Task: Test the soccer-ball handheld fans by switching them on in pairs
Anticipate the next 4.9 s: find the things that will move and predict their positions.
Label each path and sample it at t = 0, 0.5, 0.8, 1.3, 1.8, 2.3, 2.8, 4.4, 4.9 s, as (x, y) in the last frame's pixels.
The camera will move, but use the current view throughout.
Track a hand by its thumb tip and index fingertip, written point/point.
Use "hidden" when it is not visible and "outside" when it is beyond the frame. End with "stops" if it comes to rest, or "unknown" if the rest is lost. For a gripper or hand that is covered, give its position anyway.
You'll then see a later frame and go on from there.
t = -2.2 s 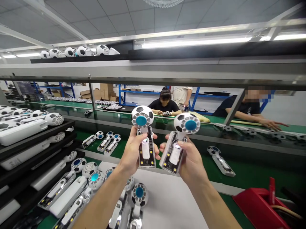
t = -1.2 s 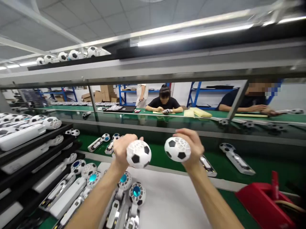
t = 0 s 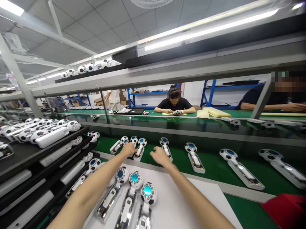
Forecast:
soccer-ball handheld fan: (132, 144) (125, 140) (119, 129) hidden hidden (125, 120) (129, 126) (144, 141) (146, 149)
soccer-ball handheld fan: (140, 149) (146, 147) (167, 131) (172, 122) (160, 123) (154, 122) (147, 123) (180, 148) (195, 155)
left hand: (136, 147)/(133, 145) (134, 137)/(136, 141) (132, 133)/(142, 135) (150, 134)/(150, 126) (159, 144)/(154, 128) (158, 145)/(155, 130) (156, 142)/(154, 130) (152, 142)/(148, 139) (141, 143)/(137, 141)
right hand: (152, 150)/(154, 151) (144, 143)/(144, 145) (173, 134)/(163, 135) (178, 132)/(178, 127) (176, 135)/(181, 119) (176, 136)/(183, 117) (174, 136)/(183, 118) (181, 143)/(187, 141) (178, 150)/(177, 148)

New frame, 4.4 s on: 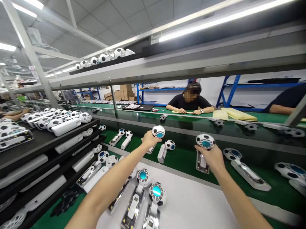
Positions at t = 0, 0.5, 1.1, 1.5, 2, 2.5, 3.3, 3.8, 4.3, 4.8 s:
soccer-ball handheld fan: (155, 138) (156, 147) stops
soccer-ball handheld fan: (204, 151) (227, 164) stops
soccer-ball handheld fan: (127, 139) (127, 139) (144, 143) (157, 127) hidden (161, 120) (151, 135) (130, 133) (168, 145) (176, 149)
soccer-ball handheld fan: (165, 151) (165, 151) (171, 151) (187, 137) (205, 124) (194, 127) (223, 148) (198, 146) (186, 145) (236, 160)
soccer-ball handheld fan: (117, 137) (117, 137) (117, 137) (117, 137) (117, 137) (117, 137) (117, 137) (117, 137) (117, 137) (154, 144)
left hand: (162, 140)/(158, 137) (149, 140)/(146, 137) (147, 142)/(145, 142) (157, 134)/(158, 129) (169, 138)/(160, 119) (173, 146)/(161, 116) (157, 128)/(155, 132) (149, 129)/(145, 128) (165, 143)/(161, 141) unknown
right hand: (196, 144)/(203, 143) (191, 152)/(190, 149) (165, 149)/(168, 148) (181, 141)/(179, 135) (197, 140)/(205, 117) (193, 148)/(198, 117) (217, 137)/(209, 136) unknown

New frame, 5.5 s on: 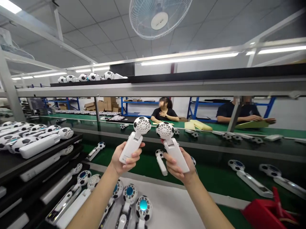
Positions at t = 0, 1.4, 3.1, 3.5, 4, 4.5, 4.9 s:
soccer-ball handheld fan: hidden (148, 145) (148, 160) (154, 158) (147, 161) stops
soccer-ball handheld fan: (172, 146) (164, 145) (200, 159) (178, 161) (171, 161) stops
soccer-ball handheld fan: hidden (94, 146) (94, 146) (94, 146) (94, 146) (102, 147) (124, 137)
soccer-ball handheld fan: (96, 151) (96, 151) (96, 151) (96, 151) (96, 151) (120, 151) (135, 140)
left hand: (131, 142)/(142, 145) (157, 159)/(153, 141) (144, 150)/(140, 150) (156, 154)/(152, 152) (117, 147)/(114, 144) (109, 149)/(106, 150) (126, 142)/(129, 138)
right hand: (174, 146)/(162, 144) (170, 155)/(171, 136) (190, 148)/(190, 143) (173, 157)/(180, 154) (156, 159)/(155, 157) (123, 153)/(123, 155) (153, 148)/(153, 141)

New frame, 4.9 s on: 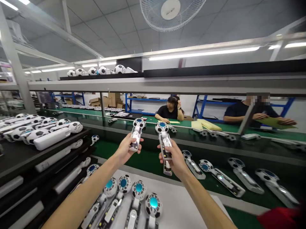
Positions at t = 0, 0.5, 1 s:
soccer-ball handheld fan: (137, 134) (179, 143) (184, 141)
soccer-ball handheld fan: (164, 140) (209, 144) (207, 141)
left hand: (136, 139)/(138, 135) (171, 152)/(166, 141) (171, 157)/(163, 137)
right hand: (164, 147)/(164, 139) (197, 154)/(197, 136) (193, 155)/(199, 138)

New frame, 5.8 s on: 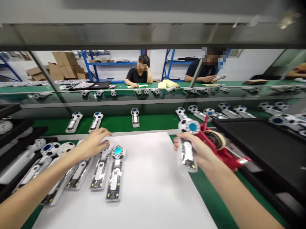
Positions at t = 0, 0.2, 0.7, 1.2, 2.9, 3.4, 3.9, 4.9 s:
soccer-ball handheld fan: (188, 144) (178, 143) (171, 139) (170, 128) hidden (170, 106) (170, 104) hidden
soccer-ball handheld fan: (74, 122) (74, 122) (74, 122) (74, 122) (99, 118) (104, 119) (110, 121) (116, 121)
left hand: (109, 142)/(112, 137) (111, 146)/(113, 141) (111, 148)/(114, 143) (111, 147)/(114, 143) (106, 127)/(102, 123) (110, 126)/(106, 122) (113, 123)/(109, 120) (118, 122)/(114, 120)
right hand: (178, 136)/(181, 138) (175, 138)/(174, 136) (169, 127)/(164, 131) (162, 120)/(164, 125) unknown

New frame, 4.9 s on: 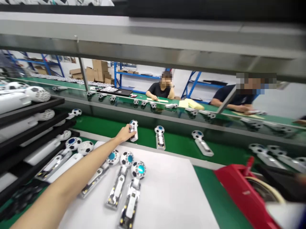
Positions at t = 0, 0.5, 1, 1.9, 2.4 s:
soccer-ball handheld fan: hidden hidden (206, 216) (216, 228) (216, 228)
soccer-ball handheld fan: (133, 130) (136, 131) (148, 132) (157, 133) (162, 122)
soccer-ball handheld fan: (160, 137) (160, 137) (160, 137) (181, 138) (205, 127)
left hand: (135, 132)/(131, 128) (137, 132)/(135, 130) (139, 137)/(139, 132) (167, 134)/(164, 135) (170, 134)/(162, 117)

